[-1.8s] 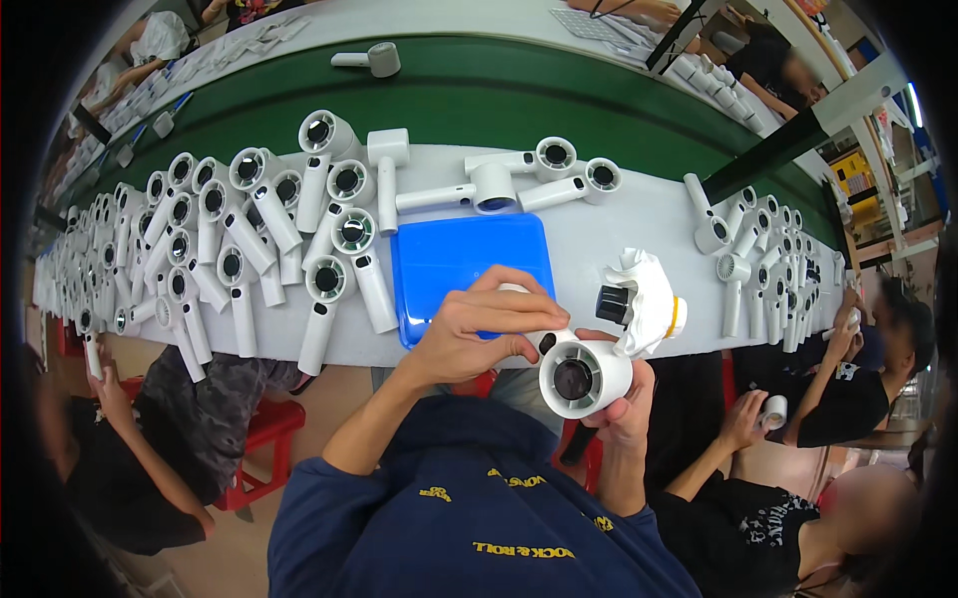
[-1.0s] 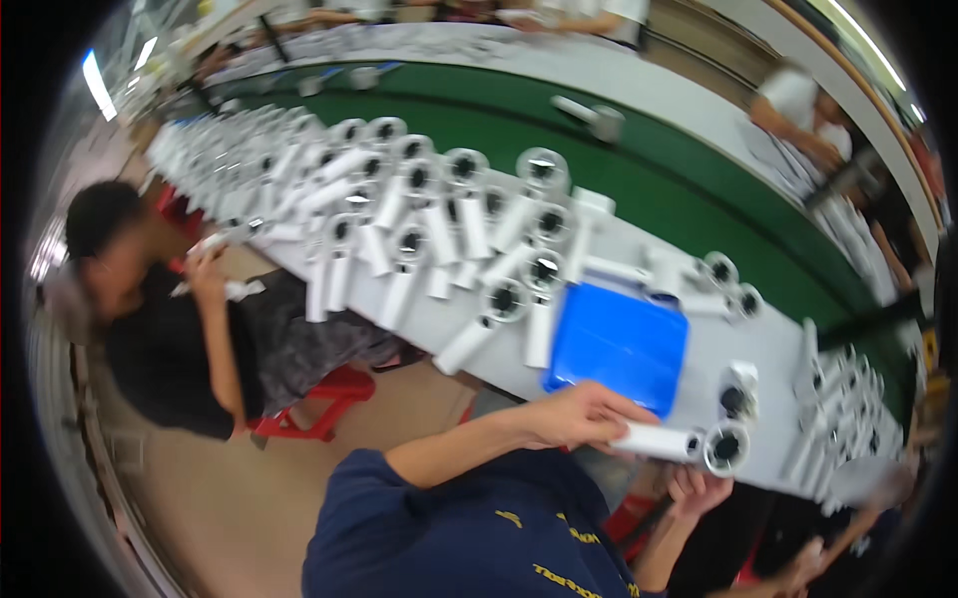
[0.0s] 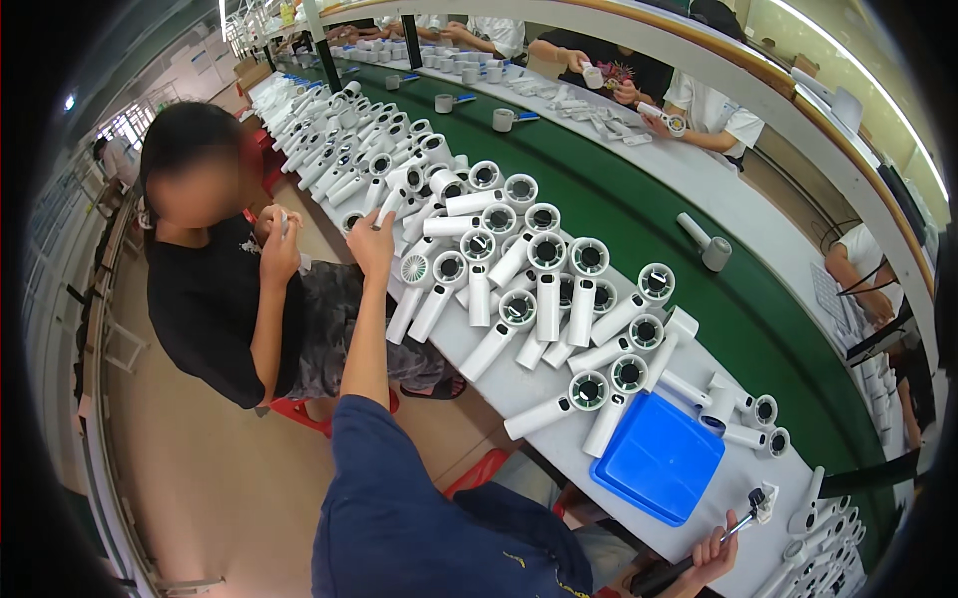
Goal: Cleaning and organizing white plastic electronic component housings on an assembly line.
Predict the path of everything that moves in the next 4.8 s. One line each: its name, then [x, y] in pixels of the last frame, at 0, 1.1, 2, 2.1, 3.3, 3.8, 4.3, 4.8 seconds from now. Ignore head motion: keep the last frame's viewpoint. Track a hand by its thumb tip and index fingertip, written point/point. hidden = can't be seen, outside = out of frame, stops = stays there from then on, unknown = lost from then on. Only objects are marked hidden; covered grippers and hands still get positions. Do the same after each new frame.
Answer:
mallet with cloth-wrapped head: [744, 519] [743, 523] outside outside [782, 545] [742, 529] [786, 517] [747, 530]
white handheld fan housing: [807, 507] [807, 507] [806, 508] [806, 509] [722, 493] stops
left hand: [394, 215]/[381, 212] [381, 230]/[376, 218] [800, 492]/[810, 493] [800, 496]/[808, 493] [703, 500]/[722, 484] stops
right hand: [739, 533]/[735, 511] [731, 539]/[729, 521] outside outside [766, 560]/[738, 569] [743, 544]/[728, 562] [778, 531]/[754, 548] [748, 545]/[731, 563]

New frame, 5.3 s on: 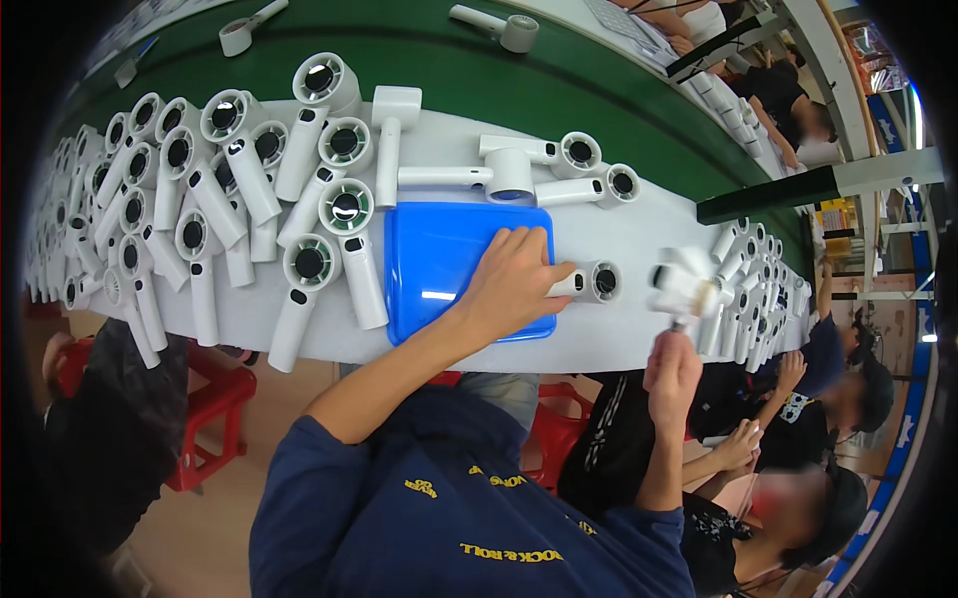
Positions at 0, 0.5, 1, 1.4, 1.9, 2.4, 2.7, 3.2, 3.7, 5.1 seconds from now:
mallet with cloth-wrapped head: [681, 309] [697, 324] [668, 328] [642, 303] [648, 284] [644, 279] [643, 275] [629, 297] [628, 418] [682, 351]
white handheld fan housing: [581, 281] [572, 305] [571, 344] [571, 339] [177, 285] [78, 179] [84, 180] hidden hidden hidden
white handheld fan housing: [713, 305] [713, 305] [713, 305] [713, 305] [713, 305] [713, 305] [713, 305] [713, 305] [709, 293] [596, 332]
left hand: [564, 299]/[576, 269] [551, 322]/[566, 290] [543, 343]/[578, 311] [538, 378]/[555, 333] [187, 319]/[174, 279] [88, 173]/[74, 190] [95, 184]/[84, 179] unknown
right hand: [669, 333]/[650, 356] [670, 337]/[648, 331] [652, 376]/[612, 327] [648, 331]/[616, 338] [651, 291]/[635, 282] [643, 292]/[627, 279] [642, 295]/[625, 280] [611, 310]/[606, 302] [602, 432]/[599, 430] [666, 364]/[645, 337]

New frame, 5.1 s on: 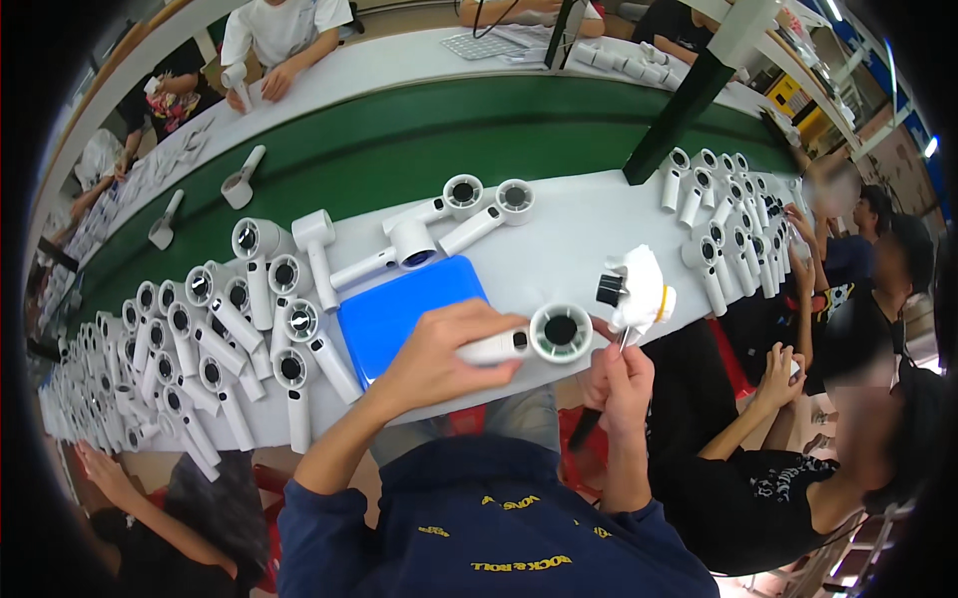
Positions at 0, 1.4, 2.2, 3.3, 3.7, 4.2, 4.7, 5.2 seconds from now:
mallet with cloth-wrapped head: [630, 321] [602, 255] [629, 250] [578, 295] [615, 304] [601, 309] [579, 272] [578, 274]
white handheld fan housing: [527, 341] [511, 301] [513, 301] [515, 302] [529, 336] [528, 341] [247, 379] [175, 454]
left hand: [513, 362]/[529, 322] [504, 323]/[497, 298] [504, 323]/[499, 298] [505, 325]/[498, 299] [504, 359]/[510, 315] [501, 375]/[499, 333] [262, 402]/[249, 373] [182, 451]/[174, 455]
right hand: [614, 342]/[589, 325] [601, 282]/[613, 316] [616, 284]/[621, 321] [582, 307]/[588, 331] [594, 334]/[583, 305] [593, 342]/[582, 354] [584, 283]/[560, 282] [581, 288]/[561, 288]

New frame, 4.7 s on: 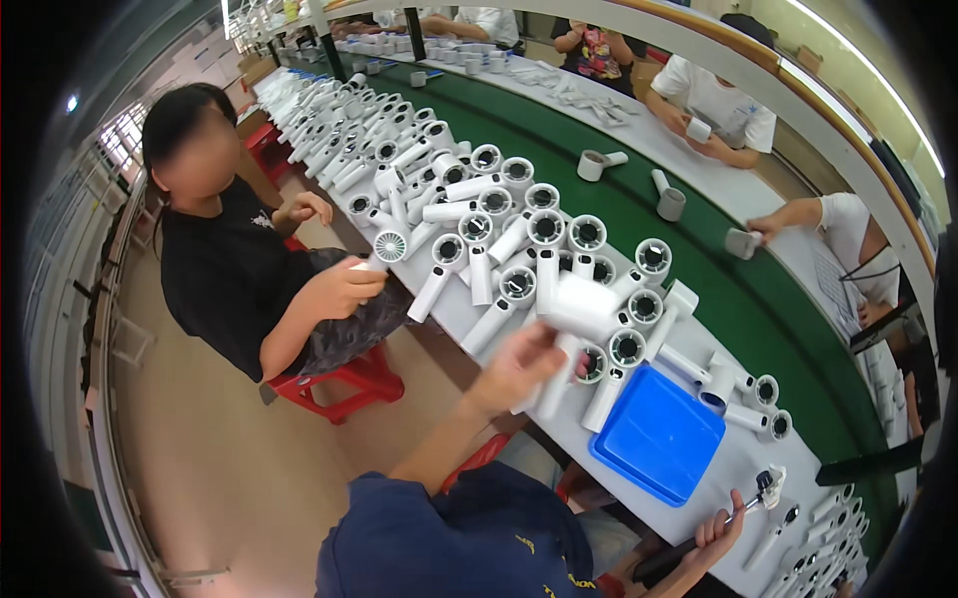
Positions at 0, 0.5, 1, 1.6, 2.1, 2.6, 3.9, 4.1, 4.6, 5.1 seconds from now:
mallet with cloth-wrapped head: [753, 501] [750, 502] [750, 498] [710, 544] outside [693, 580] [759, 521] [740, 521] [778, 511] [778, 513]
white handheld fan housing: [569, 332] [392, 260] [414, 254] stops
white handheld fan housing: [775, 529] [775, 529] [775, 529] [775, 529] [778, 523] [722, 479] stops
left hand: [568, 361]/[578, 332] [404, 269]/[389, 259] [428, 266]/[410, 251] [446, 258]/[435, 240] [760, 558]/[771, 544] [710, 488]/[728, 470] stops
right hand: [748, 510]/[737, 494] [742, 511]/[733, 498] [741, 510]/[732, 498] [689, 546]/[684, 536] outside/[655, 590] [675, 580]/[671, 573] [756, 531]/[735, 556] [738, 530]/[725, 548] [768, 520]/[749, 541] [774, 524]/[747, 549]

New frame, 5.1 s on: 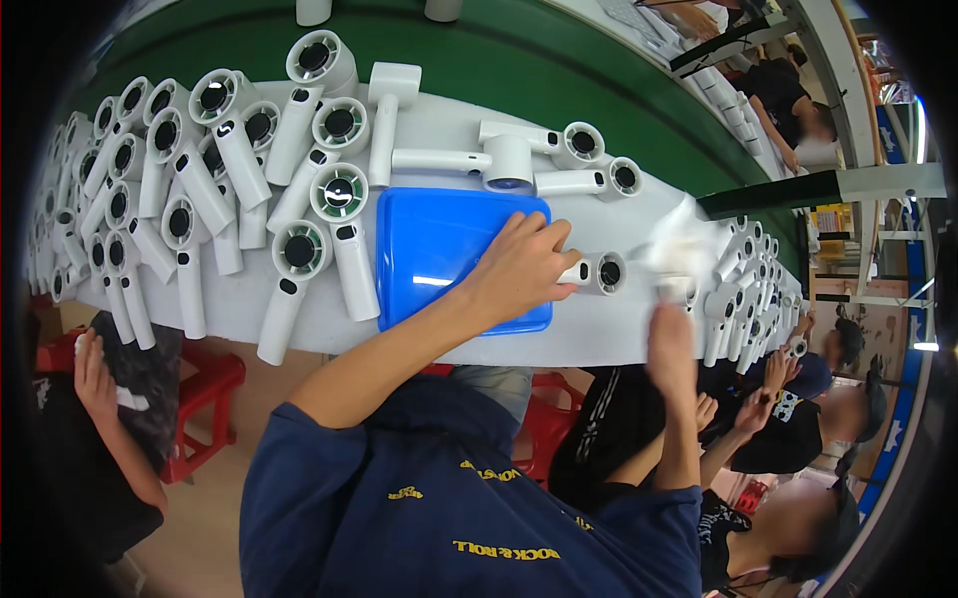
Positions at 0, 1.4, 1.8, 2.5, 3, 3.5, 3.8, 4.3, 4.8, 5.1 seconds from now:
mallet with cloth-wrapped head: [677, 281] [678, 328] [698, 362] [639, 274] stops
white handheld fan housing: [585, 272] [599, 305] [596, 334] [310, 267] [196, 234] [176, 308] [181, 296] [171, 307] [165, 315] [151, 321]
left hand: [568, 289]/[576, 262] [574, 322]/[593, 288] [569, 347]/[608, 311] [321, 338]/[311, 270] [192, 274]/[211, 224] [198, 329]/[173, 312] [205, 317]/[175, 298] [191, 327]/[165, 304] [180, 330]/[167, 312] [158, 322]/[156, 319]
right hand: [680, 298]/[662, 333] [648, 337]/[645, 313] [648, 389]/[650, 331] [637, 283]/[616, 273] [626, 286]/[606, 272] [629, 286]/[611, 276] [629, 288]/[614, 280] [627, 291]/[612, 279] [628, 289]/[614, 278] [627, 282]/[615, 281]

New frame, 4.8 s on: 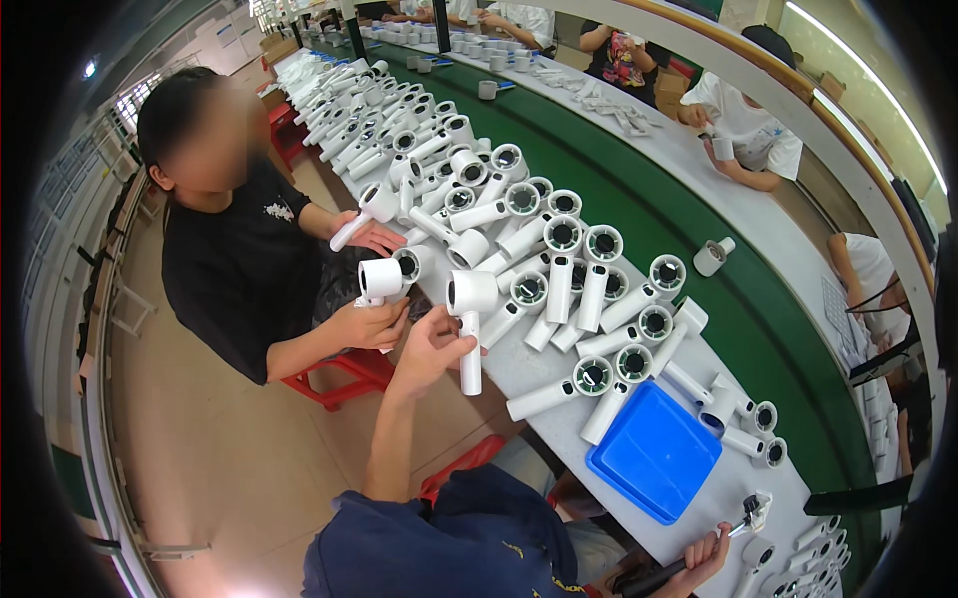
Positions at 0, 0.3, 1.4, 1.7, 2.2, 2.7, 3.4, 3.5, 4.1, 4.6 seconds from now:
mallet with cloth-wrapped head: [742, 525] [741, 523] [669, 550] outside outside [684, 593] [737, 538] [765, 557] [738, 530] [789, 526]
white handheld fan housing: [470, 317] [447, 306] hidden hidden hidden hidden hidden hidden hidden hidden
white handheld fan housing: [753, 564] [753, 564] [753, 564] [755, 562] [750, 558] [707, 504] [713, 491] stops
left hand: [477, 336]/[471, 317] [458, 313]/[448, 307] [697, 436]/[719, 432] outside/[752, 587] [744, 591]/[748, 572] [695, 509]/[714, 495] [697, 496]/[718, 480] stops
right hand: [730, 533]/[726, 522] [731, 530]/[725, 524] [647, 556]/[641, 553] outside outside [666, 593]/[658, 591] [730, 551]/[706, 567] [747, 562]/[718, 574] [734, 543]/[715, 564] [765, 538]/[740, 559]

